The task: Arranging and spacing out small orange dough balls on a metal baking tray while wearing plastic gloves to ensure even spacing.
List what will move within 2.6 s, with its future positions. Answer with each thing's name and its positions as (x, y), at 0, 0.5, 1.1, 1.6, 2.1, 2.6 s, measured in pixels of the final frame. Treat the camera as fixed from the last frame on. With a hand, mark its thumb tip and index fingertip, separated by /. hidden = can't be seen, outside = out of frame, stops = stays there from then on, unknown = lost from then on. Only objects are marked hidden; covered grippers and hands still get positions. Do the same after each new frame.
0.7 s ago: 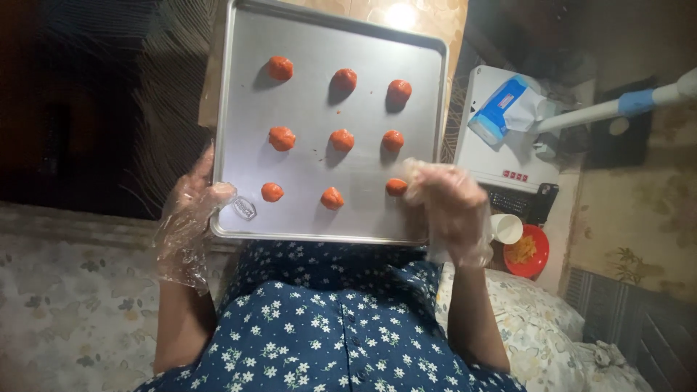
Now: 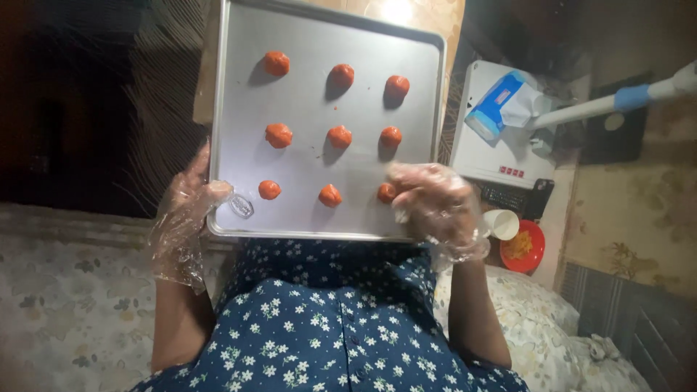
right hand: (394, 199)/(394, 177) (390, 183)/(389, 174) (376, 195)/(379, 189) (380, 206)/(372, 187) (404, 187)/(400, 177) (399, 182)/(392, 175)

